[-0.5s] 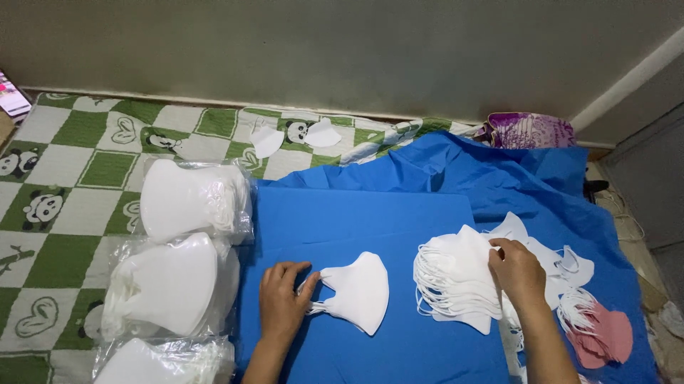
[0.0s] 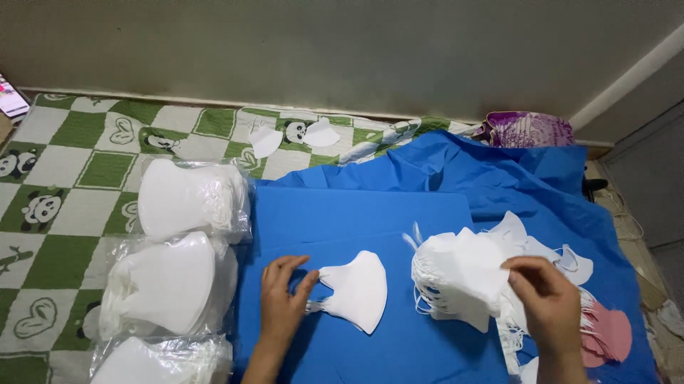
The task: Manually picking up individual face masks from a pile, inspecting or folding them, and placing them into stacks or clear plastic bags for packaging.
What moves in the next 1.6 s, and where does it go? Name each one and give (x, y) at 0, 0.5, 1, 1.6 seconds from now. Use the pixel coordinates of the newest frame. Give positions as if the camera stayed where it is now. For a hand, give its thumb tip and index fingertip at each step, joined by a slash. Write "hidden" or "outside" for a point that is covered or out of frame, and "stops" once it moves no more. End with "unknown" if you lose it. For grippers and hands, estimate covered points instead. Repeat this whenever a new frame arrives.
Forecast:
white face mask: (473, 269) (411, 298) (357, 292) (356, 293)
left hand: (319, 275)/(310, 262) (373, 316)/(378, 287) (312, 284)/(312, 273) (317, 288)/(309, 274)
right hand: (510, 277)/(506, 267) (448, 303)/(450, 286) (386, 299)/(384, 281) (390, 300)/(389, 278)

